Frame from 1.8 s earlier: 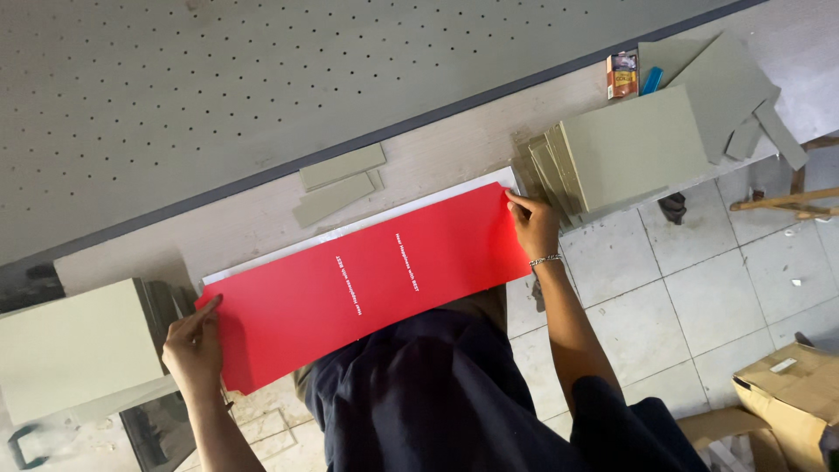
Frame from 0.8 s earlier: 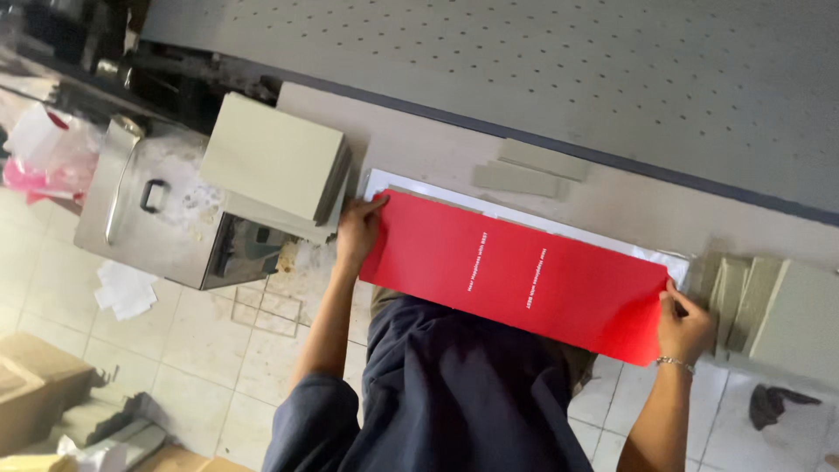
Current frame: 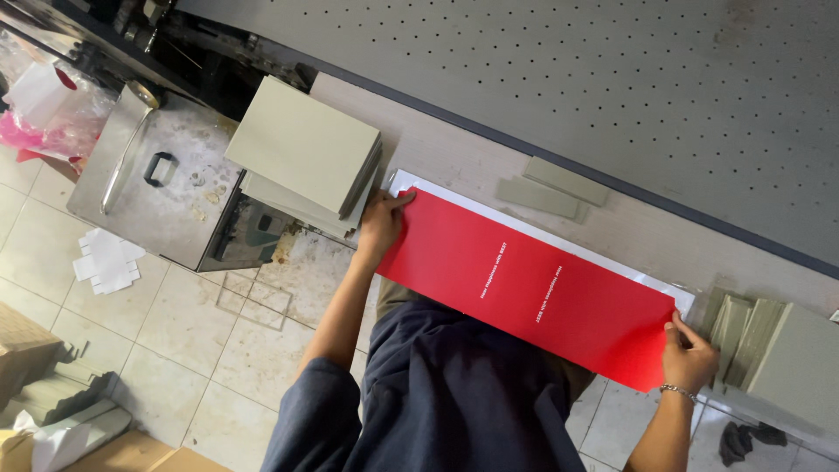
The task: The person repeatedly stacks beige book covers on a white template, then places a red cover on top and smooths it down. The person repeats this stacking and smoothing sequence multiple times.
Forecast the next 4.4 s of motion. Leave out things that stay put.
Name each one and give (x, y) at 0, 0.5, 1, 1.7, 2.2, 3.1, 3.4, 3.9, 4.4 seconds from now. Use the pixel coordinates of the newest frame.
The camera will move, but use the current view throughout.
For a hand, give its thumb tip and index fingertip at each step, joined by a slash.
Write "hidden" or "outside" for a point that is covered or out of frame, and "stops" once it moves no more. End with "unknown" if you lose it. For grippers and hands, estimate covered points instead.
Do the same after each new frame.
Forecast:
red cover sheet with white back: (524, 285) (545, 279) (544, 277) (554, 289) (538, 291) (652, 106) outside stops
beige cover board: (802, 367) (802, 367) (802, 367) (802, 367) (802, 367) (802, 367) (802, 367) (802, 367) outside
left hand: (396, 206)/(414, 193) (424, 205)/(422, 181) (465, 230)/(452, 213) (443, 219)/(436, 188) (493, 308)/(523, 311) (462, 21)/(442, 13) (487, 132)/(486, 95) (455, 266)/(455, 230) unknown
right hand: (672, 324)/(677, 315) (523, 264)/(537, 249) (619, 286)/(661, 269) (449, 258)/(460, 229) (524, 326)/(523, 295) (818, 146)/(831, 151) (685, 195)/(696, 193) (746, 367)/(809, 366) (820, 429)/(821, 385)

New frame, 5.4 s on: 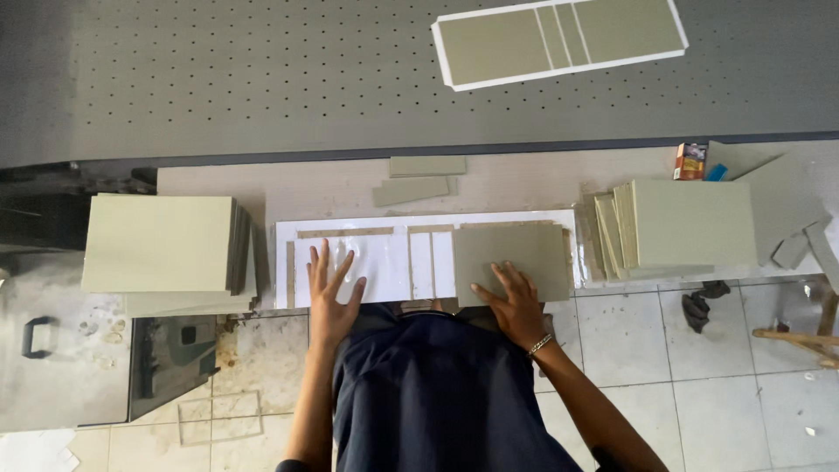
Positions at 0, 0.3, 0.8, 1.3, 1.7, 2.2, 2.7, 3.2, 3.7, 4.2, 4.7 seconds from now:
beige cover board: (157, 244) (157, 244) (155, 244) (218, 260) (342, 283) (349, 272) stops
narrow beige spine strip: (410, 191) (410, 191) (410, 191) (410, 191) (410, 191) (410, 191) (410, 191) (398, 194) (423, 262) stops
narrow beige spine strip: (427, 165) (427, 165) (427, 165) (427, 165) (427, 165) (427, 165) (427, 165) (429, 169) (455, 261) (448, 262) (445, 264)
left hand: (362, 280)/(352, 253) (248, 274)/(227, 248) (181, 305)/(180, 256) (232, 288)/(251, 260) (362, 321)/(371, 308) (380, 309)/(379, 279) (390, 217)/(384, 191) (369, 219)/(364, 200) (425, 306)/(422, 270) (437, 301)/(422, 270) (436, 301)/(422, 269)
right hand: (491, 296)/(473, 286) (493, 301)/(473, 290) (491, 303)/(473, 286) (483, 315)/(477, 288) (478, 313)/(473, 286) (477, 295)/(474, 284) (455, 214)/(456, 197) (454, 183)/(450, 162) (455, 293)/(463, 266) (444, 296)/(454, 270) (442, 296)/(450, 270)

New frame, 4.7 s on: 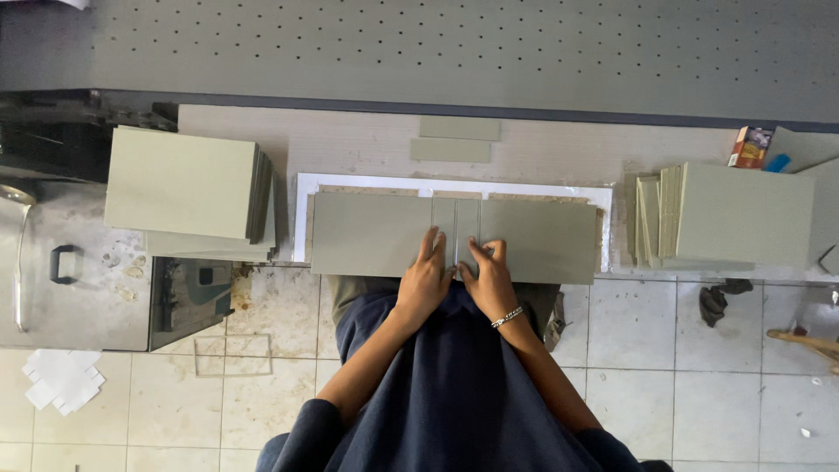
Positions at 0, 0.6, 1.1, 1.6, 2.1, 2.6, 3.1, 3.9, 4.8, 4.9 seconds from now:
red cover sheet with white back: (72, 4) (72, 4) (72, 4) (72, 4) (72, 4) (72, 4) (72, 4) (72, 4) (526, 65) (602, 47)
left hand: (454, 271)/(443, 236) (445, 252)/(450, 215) (447, 263)/(447, 213) (445, 234)/(449, 210) (441, 224)/(439, 195) (382, 218)/(356, 189) (390, 218)/(363, 171) (395, 203)/(376, 152) (385, 112)/(375, 70) (383, 123)/(375, 89)
right hand: (460, 266)/(471, 239) (466, 242)/(473, 212) (458, 237)/(464, 204) (464, 224)/(466, 202) (511, 215)/(564, 180) (512, 216)/(570, 182) (509, 218)/(538, 169) (440, 77)/(437, 23) outside outside

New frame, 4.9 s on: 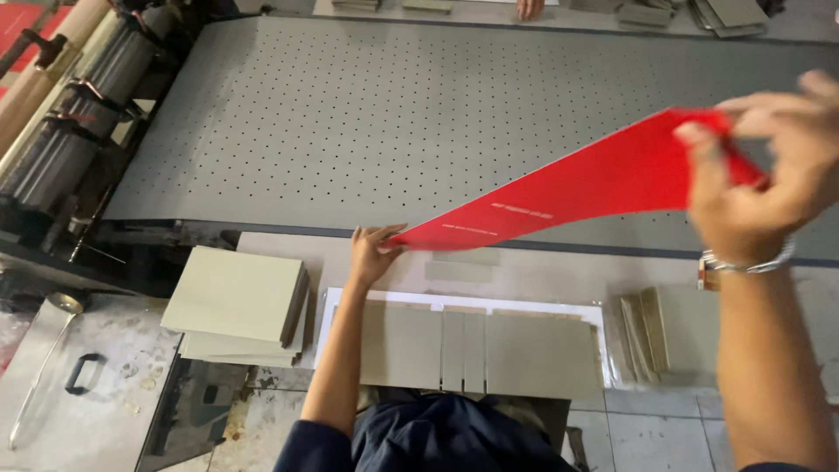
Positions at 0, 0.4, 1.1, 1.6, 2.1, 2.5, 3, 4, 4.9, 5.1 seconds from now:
red cover sheet with white back: (551, 197) (493, 285) (485, 339) (485, 340) (477, 335) (460, 341) (454, 340) (476, 322) (472, 332) (470, 336)
left hand: (407, 247)/(402, 222) (319, 276)/(309, 265) (321, 318)/(334, 301) (319, 322)/(335, 302) (326, 328)/(338, 306) (330, 332)/(341, 305) (327, 330)/(343, 302) (371, 306)/(362, 289) (396, 313)/(386, 288) (446, 373)/(452, 337)
right hand: (691, 123)/(741, 133) (647, 282)/(644, 258) (594, 346)/(591, 331) (595, 348)/(591, 332) (592, 349)/(588, 333) (594, 350)/(593, 334) (596, 346)/(593, 333) (531, 321)/(547, 305) (474, 335)/(482, 315) (511, 364)/(528, 322)

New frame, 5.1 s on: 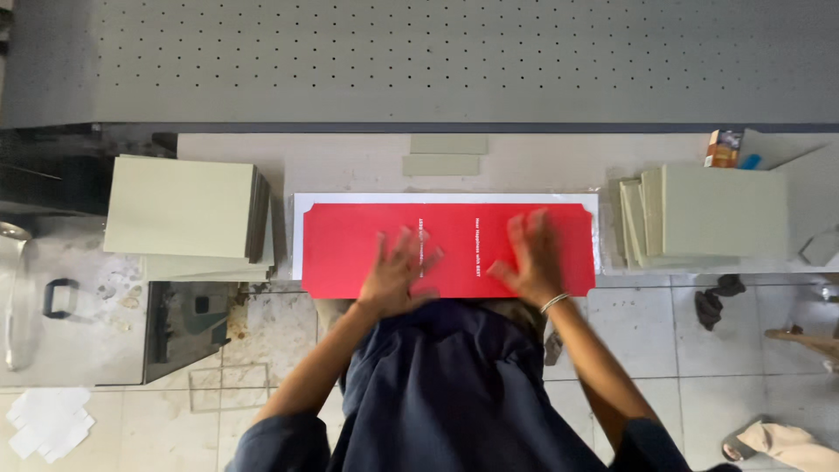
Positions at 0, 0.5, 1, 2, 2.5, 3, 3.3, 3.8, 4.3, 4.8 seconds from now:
red cover sheet with white back: (448, 250) (458, 232) (461, 63) outside stops
beige cover board: hidden hidden (560, 80) (754, 2) (754, 2) (754, 2) (754, 2) (754, 2) (754, 2) hidden
beige cover board: hidden hidden (354, 67) outside stops
narrow beige spine strip: hidden hidden (444, 73) outside outside outside outside outside outside hidden
narrow beige spine strip: hidden hidden (473, 76) outside outside outside outside outside outside hidden
beige cover board: (725, 211) (725, 211) (725, 211) (725, 211) (720, 216) (591, 245) (535, 258) stops
left hand: (429, 281)/(432, 244) (391, 258)/(406, 247) (289, 64)/(274, 55) (406, 261)/(391, 236) (401, 259)/(384, 232) (403, 256)/(392, 232) (404, 253)/(391, 231) (400, 251)/(391, 231) (469, 261)/(469, 235) (479, 256)/(473, 226)
right hand: (496, 266)/(514, 223) (525, 259)/(512, 244) (616, 75)/(627, 85) (589, 261)/(601, 263) (701, 279)/(721, 218) (586, 267)/(570, 261) (525, 290)/(504, 279) (520, 285)/(502, 274) (521, 286)/(507, 271) (506, 263)/(548, 218)

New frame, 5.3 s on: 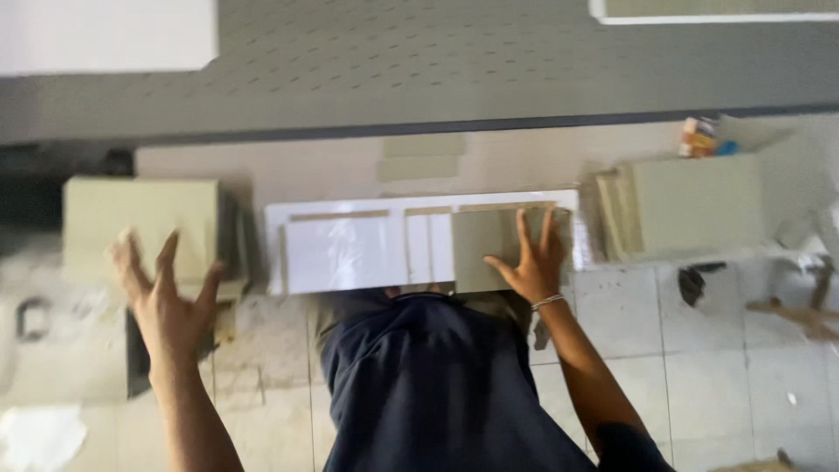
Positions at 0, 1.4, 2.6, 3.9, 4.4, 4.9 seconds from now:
beige cover board: (140, 231) (341, 260) stops
narrow beige spine strip: (418, 168) (418, 168) (415, 179) (420, 245) (419, 253) (419, 252)
narrow beige spine strip: (423, 144) (423, 144) (426, 154) (444, 242) (441, 252) (441, 251)
left hand: (224, 270)/(185, 234) (394, 297)/(404, 285) (394, 184)/(405, 165) (433, 285)/(429, 247) (423, 268)/(425, 240) (411, 241)/(419, 217)
right hand: (486, 259)/(522, 212) (481, 256)/(475, 219) (450, 169)/(452, 147) (439, 268)/(446, 246) (439, 251)/(442, 217) (442, 247)/(455, 210)

